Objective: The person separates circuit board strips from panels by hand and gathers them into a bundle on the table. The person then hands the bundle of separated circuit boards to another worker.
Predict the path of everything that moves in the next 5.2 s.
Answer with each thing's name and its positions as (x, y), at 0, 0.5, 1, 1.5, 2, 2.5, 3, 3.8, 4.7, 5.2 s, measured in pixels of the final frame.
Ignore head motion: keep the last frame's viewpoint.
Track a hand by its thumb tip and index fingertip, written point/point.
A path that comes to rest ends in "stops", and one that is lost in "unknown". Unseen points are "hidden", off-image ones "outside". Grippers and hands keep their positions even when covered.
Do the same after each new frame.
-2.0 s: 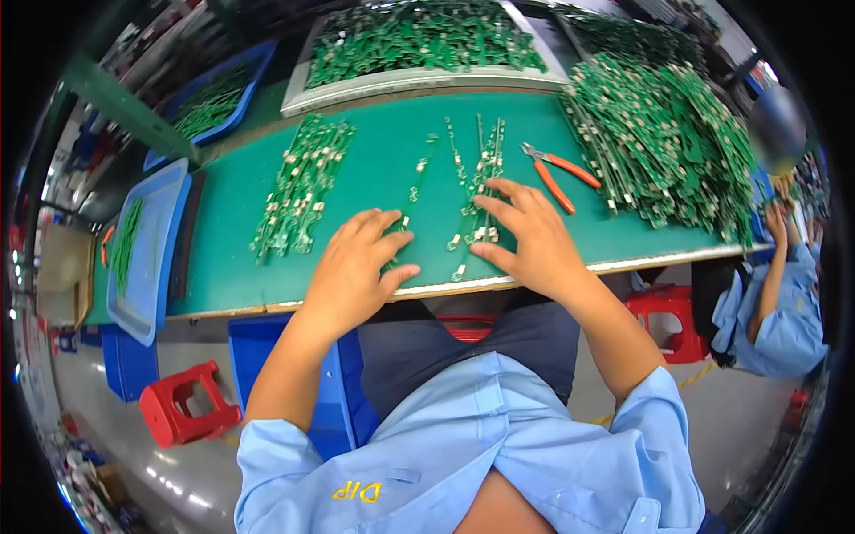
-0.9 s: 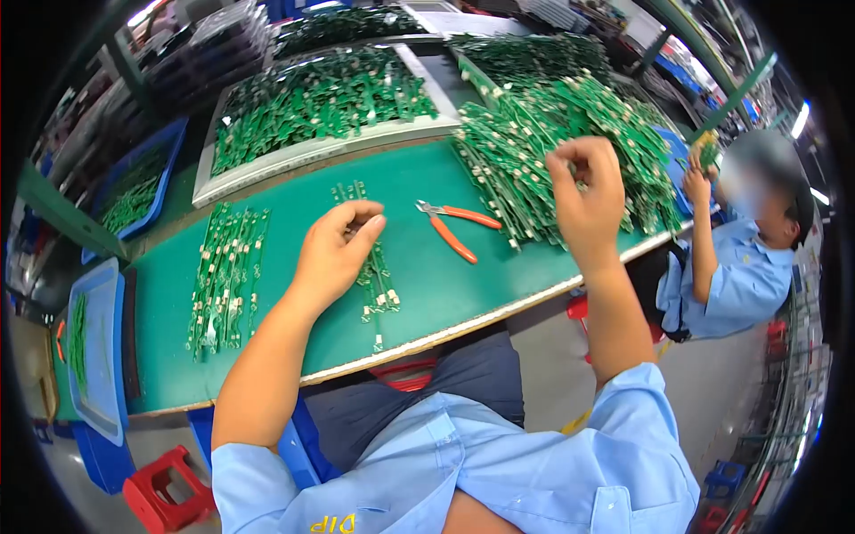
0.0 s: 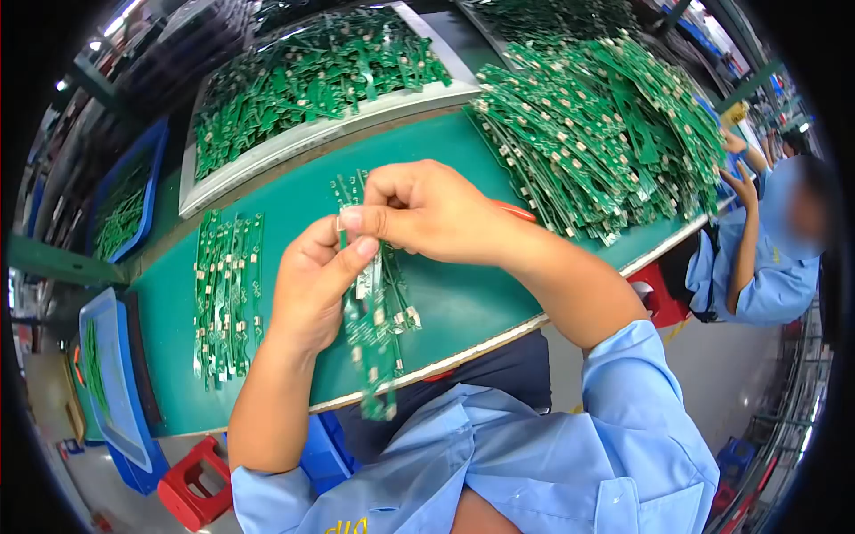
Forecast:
green circuit board panel: (367, 318) (381, 335) (293, 269) (277, 251) (337, 245) (361, 305) (350, 332) hidden hidden hidden
green circuit board panel: hidden hidden hidden hidden hidden hidden hidden (534, 159) (480, 87) (352, 267)
left hand: (375, 242)/(376, 221) (382, 253)/(379, 241) (220, 191)/(231, 198) (188, 201)/(198, 202) (280, 234)/(283, 204) (378, 253)/(356, 263) (356, 255)/(339, 273) (335, 257)/(310, 259) (417, 275)/(405, 231) (341, 280)/(363, 275)
right hand: (348, 222)/(384, 231) (352, 232)/(388, 245) (368, 180)/(374, 148) (377, 315)/(367, 285) (392, 176)/(397, 188) (356, 241)/(387, 241) (356, 233)/(388, 248) (520, 118)/(528, 90) (508, 85)/(501, 55) (348, 227)/(328, 166)

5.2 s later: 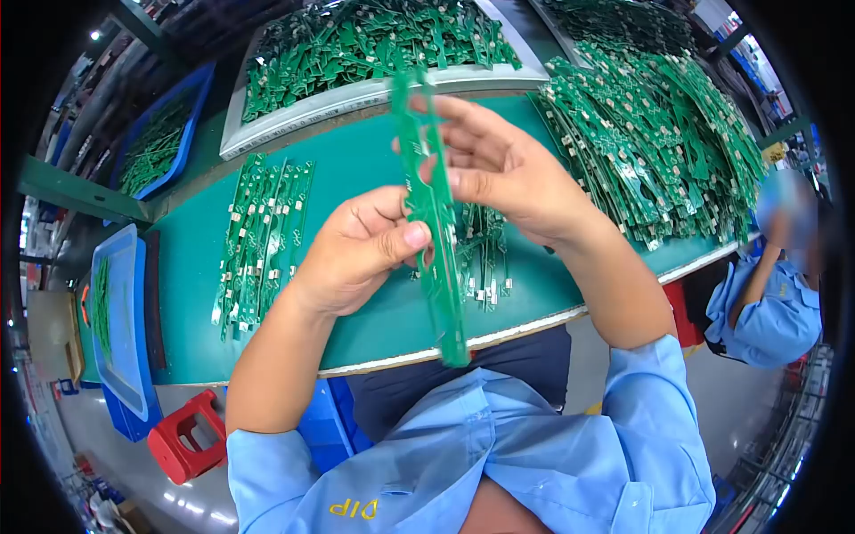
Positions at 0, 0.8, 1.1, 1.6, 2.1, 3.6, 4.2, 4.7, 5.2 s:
green circuit board panel: (432, 216) (431, 243) (412, 290) (371, 264) (340, 191) hidden hidden hidden hidden
green circuit board panel: hidden hidden hidden hidden hidden hidden (580, 124) (622, 74) (415, 178)
left hand: (419, 228)/(437, 229) (456, 246)/(446, 227) (457, 238)/(447, 233) (390, 173)/(384, 191) (245, 139)/(258, 139) (304, 188)/(271, 206) (479, 209)/(459, 208) (454, 203)/(449, 209) (452, 195)/(462, 178)
right hand: (442, 171)/(417, 112) (464, 136)/(471, 164) (421, 205)/(451, 224) (470, 129)/(483, 155) (437, 238)/(432, 216) (519, 120)/(533, 105) (586, 113)/(587, 96) (622, 71)/(628, 58) (447, 214)/(430, 178)

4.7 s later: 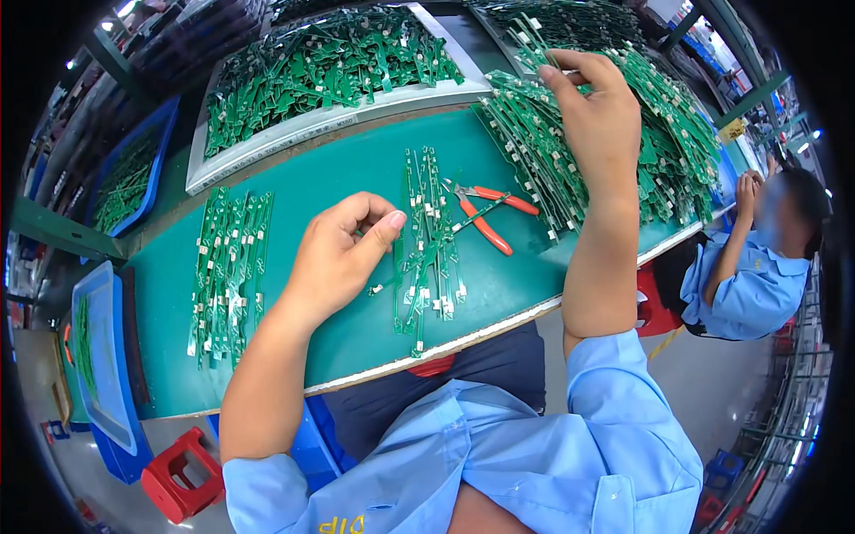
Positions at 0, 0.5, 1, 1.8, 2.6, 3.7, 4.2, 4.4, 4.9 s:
green circuit board panel: (550, 73) (354, 199) (399, 276) (337, 263) (398, 150) (321, 285) hidden hidden hidden
green circuit board panel: hidden (484, 207) (484, 207) (484, 207) (484, 207) (484, 207) (462, 215) (462, 205) (429, 160)
thin green circuit strip: hidden hidden hidden hidden hidden (403, 298) (388, 256) (388, 256) hidden
left hand: (397, 218)/(395, 225) (387, 210)/(399, 194) (399, 232)/(404, 237) (286, 164)/(297, 180) (163, 205)/(264, 130) (337, 206)/(336, 223) (233, 216)/(217, 219) (344, 234)/(323, 221) (429, 267)/(417, 242)
right hand: (549, 70)/(555, 57) (387, 229)/(366, 197) (382, 184)/(398, 201) (408, 132)/(428, 149) (518, 62)/(509, 84) (399, 174)/(419, 200) (476, 210)/(457, 179) (474, 204)/(460, 186) (460, 155)/(445, 137)

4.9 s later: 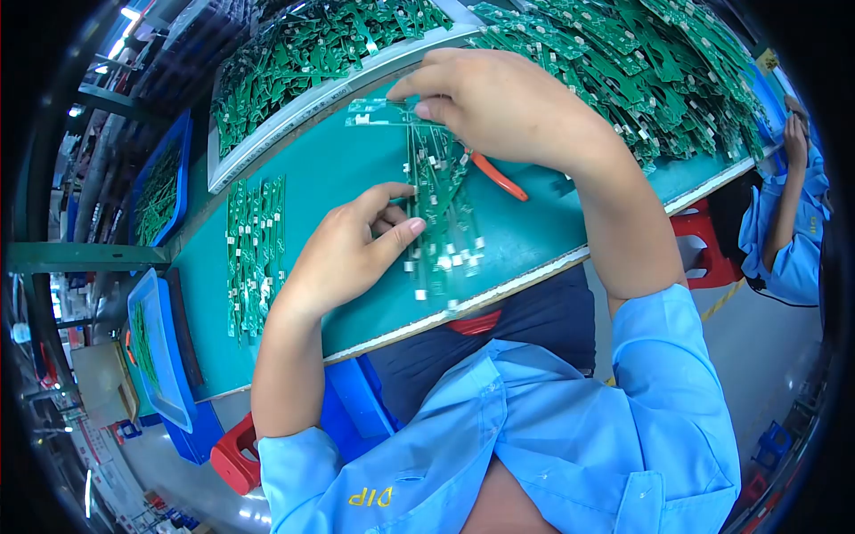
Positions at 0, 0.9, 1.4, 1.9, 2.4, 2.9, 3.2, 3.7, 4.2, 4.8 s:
green circuit board panel: (414, 113) (383, 220) (376, 268) (349, 284) (303, 184) (358, 234) (388, 258) (402, 286) hidden hidden
thin green circuit strip: hidden hidden hidden (396, 300) (378, 222) stops
left hand: (421, 225)/(412, 199) (296, 178)/(307, 181) (336, 200)/(352, 188) (334, 208)/(347, 208) (208, 181)/(223, 177) (239, 207)/(305, 195) (367, 214)/(362, 223) (348, 212)/(362, 237) (257, 208)/(244, 230) (383, 193)/(367, 199)
right hand: (427, 101)/(409, 87) (324, 216)/(347, 199) (309, 177)/(356, 199) (308, 172)/(343, 206) (361, 203)/(372, 204) (359, 108)/(391, 130) (329, 167)/(386, 176) (326, 170)/(373, 195) (400, 101)/(425, 83) (548, 30)/(544, 3)

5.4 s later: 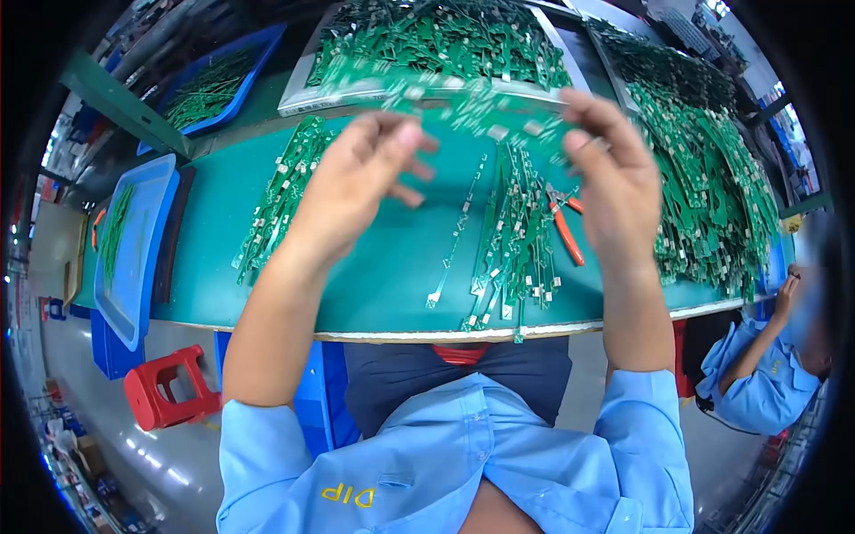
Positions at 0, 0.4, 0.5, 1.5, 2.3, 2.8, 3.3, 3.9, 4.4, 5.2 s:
green circuit board panel: (461, 104) (433, 174) (461, 205) (456, 263) (446, 139) (477, 240) (480, 286) (440, 272) hidden hidden
bunch of thin green circuit strips: (516, 234) (516, 234) (516, 234) (516, 234) (516, 234) (516, 234) (516, 234) (516, 234) (516, 247) (539, 267)
left hand: (417, 131)/(421, 141) (423, 119)/(429, 133) (464, 159)/(462, 169) (502, 218)/(490, 220) (334, 92)/(354, 96) (480, 190)/(462, 197) (496, 219)/(480, 235) (491, 206)/(464, 223) (366, 158)/(331, 133) (504, 352)/(533, 245)
right hand: (573, 138)/(565, 98) (500, 169)/(488, 147) (515, 140)/(501, 144) (501, 160)/(502, 203) (527, 182)/(533, 171) (525, 150)/(525, 181) (507, 177)/(503, 209) (541, 137)/(553, 136) (533, 159)/(544, 144) (522, 205)/(527, 171)

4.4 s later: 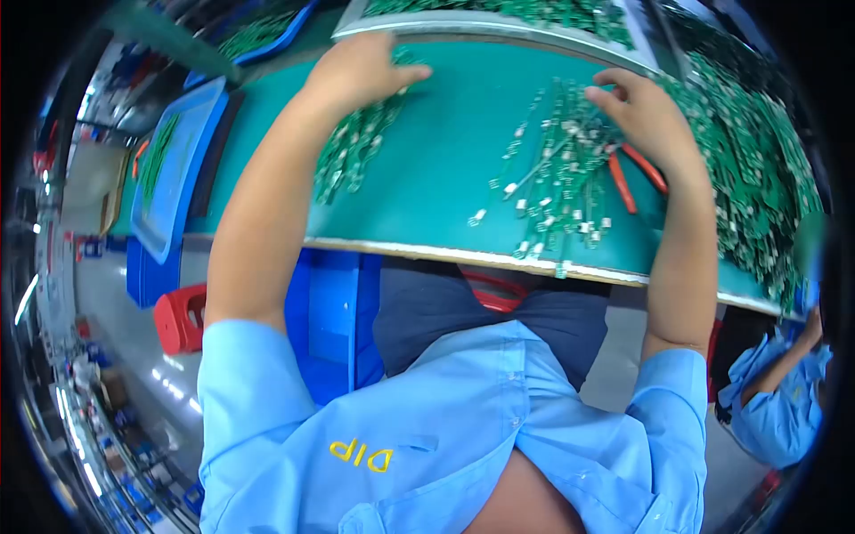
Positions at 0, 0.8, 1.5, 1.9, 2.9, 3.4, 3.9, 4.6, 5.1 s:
green circuit board panel: hidden hidden (713, 126) (707, 124) (521, 94) (519, 150) (522, 144) (491, 65) (537, 19)
bunch of thin green circuit strips: (568, 174) (584, 192) (574, 161) stops
left hand: (421, 75)/(387, 52) (545, 283)/(586, 170) (602, 156)/(609, 132) (582, 127)/(584, 120) (497, 34)/(508, 45) (564, 84)/(540, 98) (563, 72)/(557, 95) outside/(432, 8) outside/(435, 3)
right hand: (590, 92)/(602, 84) (577, 137)/(584, 107) (699, 145)/(719, 134) (726, 156)/(731, 138) (546, 202)/(550, 165) (542, 51)/(553, 87) (584, 44)/(591, 79) (585, 97)/(585, 106) (639, 49)/(633, 60)

